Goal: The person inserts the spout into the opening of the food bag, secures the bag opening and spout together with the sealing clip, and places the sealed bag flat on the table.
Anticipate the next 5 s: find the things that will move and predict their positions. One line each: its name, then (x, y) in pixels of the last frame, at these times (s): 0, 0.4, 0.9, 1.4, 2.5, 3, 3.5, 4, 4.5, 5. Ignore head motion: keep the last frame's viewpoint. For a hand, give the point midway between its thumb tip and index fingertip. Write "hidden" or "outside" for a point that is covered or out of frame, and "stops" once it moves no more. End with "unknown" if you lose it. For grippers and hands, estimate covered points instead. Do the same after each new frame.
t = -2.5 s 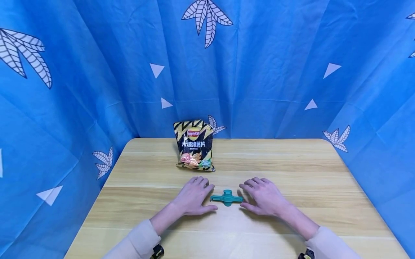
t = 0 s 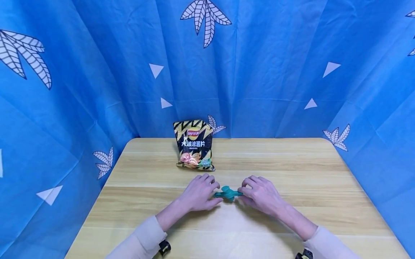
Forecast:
green sealing clip: (228, 195) (230, 194) (232, 194) (230, 190) (231, 187) (231, 185) (232, 184) (234, 185) (231, 185) (231, 188)
left hand: (218, 195) (224, 192) (225, 193) (223, 191) (223, 186) (223, 184) (223, 183) (224, 184) (224, 184) (224, 188)
right hand: (236, 196) (237, 195) (238, 196) (239, 195) (234, 190) (233, 190) (235, 191) (237, 190) (236, 191) (238, 180)

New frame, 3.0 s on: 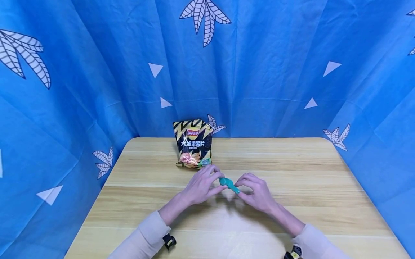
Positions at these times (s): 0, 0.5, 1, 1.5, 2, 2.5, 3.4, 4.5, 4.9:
green capped spout: (224, 182) (226, 182) (228, 183) (226, 184) (225, 187) stops
left hand: (223, 184) (223, 183) (224, 184) (224, 184) (224, 188) (225, 192) stops
right hand: (232, 190) (234, 191) (237, 190) (235, 191) (237, 180) (234, 180) (236, 186) (238, 186) (239, 188)

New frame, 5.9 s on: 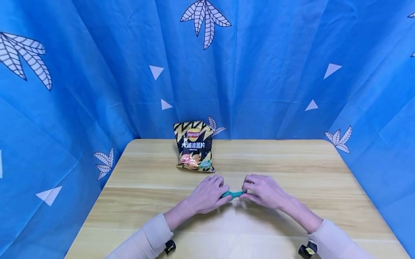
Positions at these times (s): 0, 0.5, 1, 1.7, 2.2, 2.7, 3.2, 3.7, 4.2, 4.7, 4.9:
green sealing clip: (230, 194) (230, 195) (231, 199) (231, 203) (231, 205) (231, 205) (227, 207) (222, 206) stops
green capped spout: (225, 194) (225, 195) (227, 197) (227, 198) (227, 199) (228, 199) (223, 196) (218, 195) (215, 196) stops
left hand: (224, 197) (224, 198) (226, 200) (225, 202) (226, 202) (226, 203) (223, 199) (218, 197) (214, 198) stops
right hand: (241, 197) (241, 199) (243, 205) (241, 211) (240, 214) (239, 215) (241, 215) (243, 220) (243, 220) (242, 216) (242, 215)

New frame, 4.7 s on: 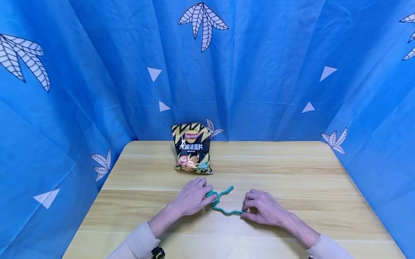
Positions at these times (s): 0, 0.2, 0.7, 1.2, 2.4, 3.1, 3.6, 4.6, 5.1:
right hand: (240, 217) (240, 216) (239, 214) (235, 199) (214, 147) (206, 130) (200, 127) stops

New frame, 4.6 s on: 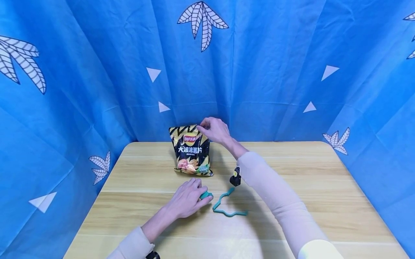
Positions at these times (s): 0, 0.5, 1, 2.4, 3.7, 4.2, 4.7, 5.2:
black and yellow chip bag: (191, 150) (194, 151) (201, 149) (217, 151) (226, 157) stops
right hand: (196, 128) (199, 128) (208, 129) (229, 136) (242, 148) (245, 149) (248, 148) (247, 142)

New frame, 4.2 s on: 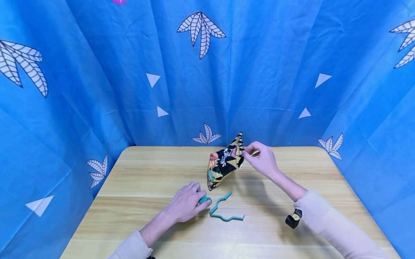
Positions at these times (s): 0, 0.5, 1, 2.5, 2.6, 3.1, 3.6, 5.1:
green capped spout: (204, 200) (204, 200) (204, 200) (204, 199) (204, 199) (204, 199) (204, 198) (204, 192)
black and yellow chip bag: (226, 160) (226, 161) (227, 160) (228, 160) (229, 159) (234, 159) (237, 160) (238, 165)
left hand: (203, 204) (204, 203) (203, 203) (202, 203) (202, 203) (202, 202) (202, 203) (202, 195)
right hand: (242, 153) (245, 152) (244, 146) (246, 145) (247, 145) (253, 145) (258, 146) (258, 157)

